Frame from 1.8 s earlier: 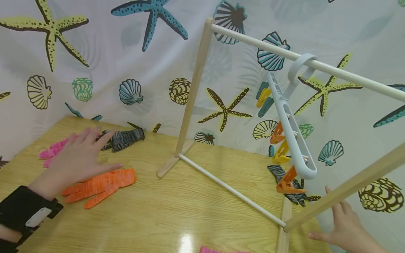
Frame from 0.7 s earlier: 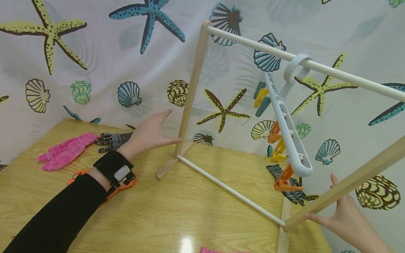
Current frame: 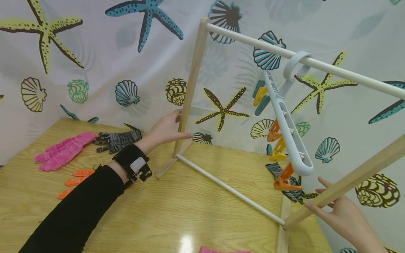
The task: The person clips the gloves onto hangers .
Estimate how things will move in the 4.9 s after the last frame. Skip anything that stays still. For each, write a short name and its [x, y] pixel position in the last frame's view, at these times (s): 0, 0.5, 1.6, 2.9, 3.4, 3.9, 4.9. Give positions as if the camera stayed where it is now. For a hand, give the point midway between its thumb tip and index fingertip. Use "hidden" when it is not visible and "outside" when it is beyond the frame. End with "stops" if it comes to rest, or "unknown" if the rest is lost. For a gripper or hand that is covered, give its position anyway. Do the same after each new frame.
wooden rack with white rails: [280, 51] [280, 51] [265, 48] [242, 42] [228, 38] [219, 34] [218, 35]
pale blue hanger with colored clips: [279, 107] [279, 107] [270, 106] [242, 94] [228, 89] [221, 87] [220, 87]
left hand: [191, 123] [189, 122] [177, 126] [150, 130] [140, 129] [133, 128] [132, 128]
right hand: [308, 185] [303, 197] [296, 191] [273, 163] [266, 161] [261, 159] [260, 159]

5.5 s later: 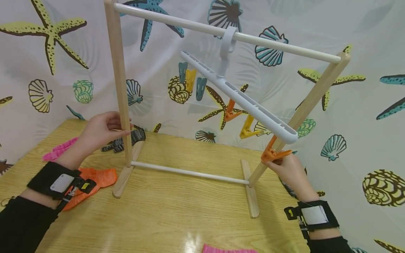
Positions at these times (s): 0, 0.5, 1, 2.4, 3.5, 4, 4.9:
orange glove: [96, 181] [96, 181] [96, 181] [96, 181] [88, 187] [89, 187] [85, 189]
left hand: [136, 127] [134, 126] [122, 125] [97, 163] [91, 171] [93, 173] [88, 174]
right hand: [263, 156] [270, 159] [273, 157] [261, 152] [266, 148] [266, 147] [254, 148]

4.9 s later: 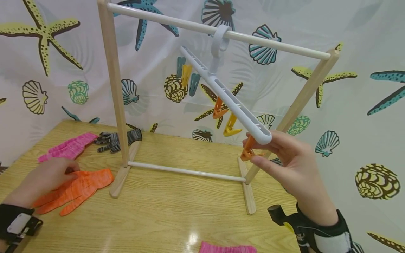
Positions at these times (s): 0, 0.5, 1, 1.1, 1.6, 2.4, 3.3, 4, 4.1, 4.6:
orange glove: [80, 187] [83, 190] [93, 187] [98, 187] [120, 180] [158, 173] [185, 178] [189, 177] [190, 177] [195, 176]
left hand: [85, 174] [85, 177] [96, 176] [100, 175] [121, 169] [153, 164] [172, 169] [173, 170] stops
right hand: [248, 145] [241, 147] [239, 148] [238, 148] [236, 148] [229, 148] [223, 149] [222, 147] stops

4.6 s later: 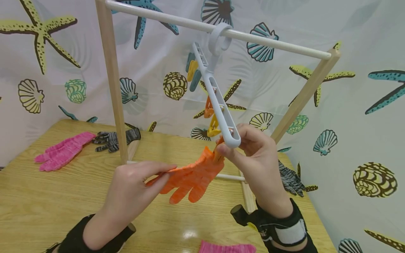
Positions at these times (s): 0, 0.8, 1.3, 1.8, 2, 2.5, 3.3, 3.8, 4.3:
orange glove: [196, 175] [198, 179] [200, 179] [199, 180] [199, 180] [201, 180] [205, 181] stops
left hand: [175, 170] [180, 174] [182, 176] [183, 177] [183, 177] [185, 178] [187, 182] stops
right hand: [220, 144] [219, 148] [220, 148] [219, 147] [219, 147] [220, 145] [230, 141] [231, 132] [222, 126]

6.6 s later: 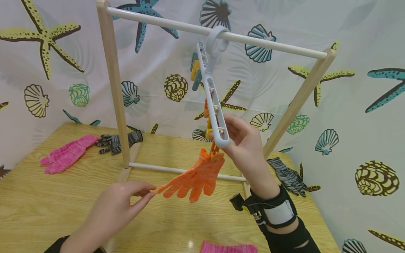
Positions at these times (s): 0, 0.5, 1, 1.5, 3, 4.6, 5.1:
pink glove: [68, 154] [68, 154] [68, 154] [68, 154] [83, 146] stops
left hand: [159, 190] [132, 175] [109, 161] [93, 153] [84, 154] [76, 156] unknown

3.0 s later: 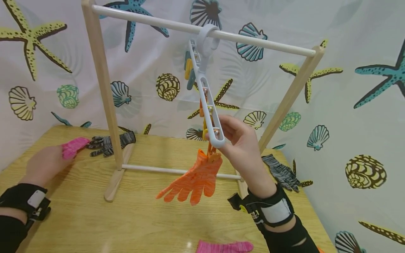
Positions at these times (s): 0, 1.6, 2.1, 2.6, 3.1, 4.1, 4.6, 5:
pink glove: [71, 149] [70, 151] [71, 152] [72, 152] [77, 156] [85, 162] [90, 162] [91, 162]
left hand: [74, 156] [66, 159] unknown

